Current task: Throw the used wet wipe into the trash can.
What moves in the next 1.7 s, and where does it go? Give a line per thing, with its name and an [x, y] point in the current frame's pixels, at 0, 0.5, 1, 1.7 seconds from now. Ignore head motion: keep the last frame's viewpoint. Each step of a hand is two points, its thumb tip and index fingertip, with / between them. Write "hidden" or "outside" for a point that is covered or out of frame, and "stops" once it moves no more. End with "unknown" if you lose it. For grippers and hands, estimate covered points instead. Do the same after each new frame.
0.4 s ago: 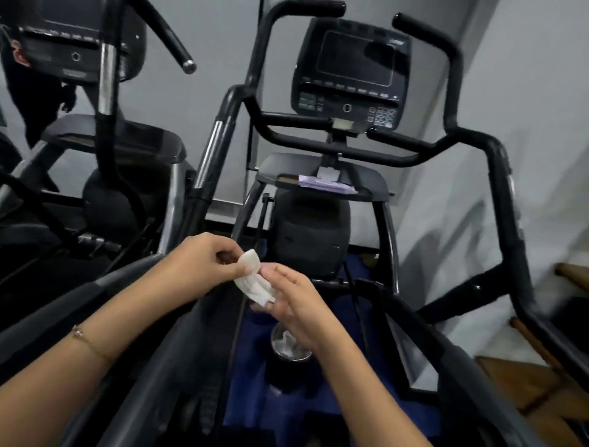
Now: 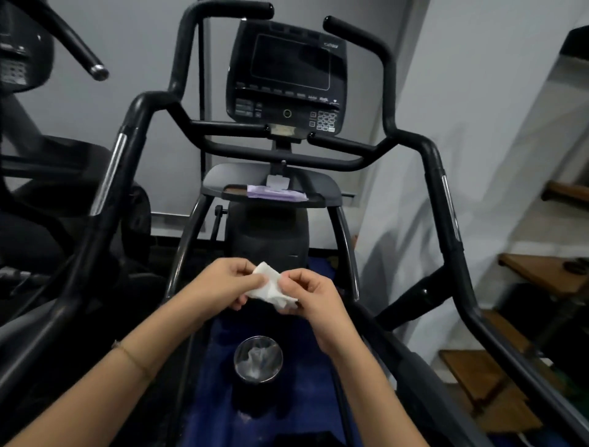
white wet wipe: [271, 288] [325, 277] [285, 280] [271, 289]
left hand: [263, 280]/[262, 286] [316, 282]/[312, 272] [271, 283]/[273, 280] [268, 289]/[264, 283]
right hand: [277, 281]/[274, 284] [337, 268]/[334, 262] [305, 276]/[298, 274] [279, 284]/[278, 278]

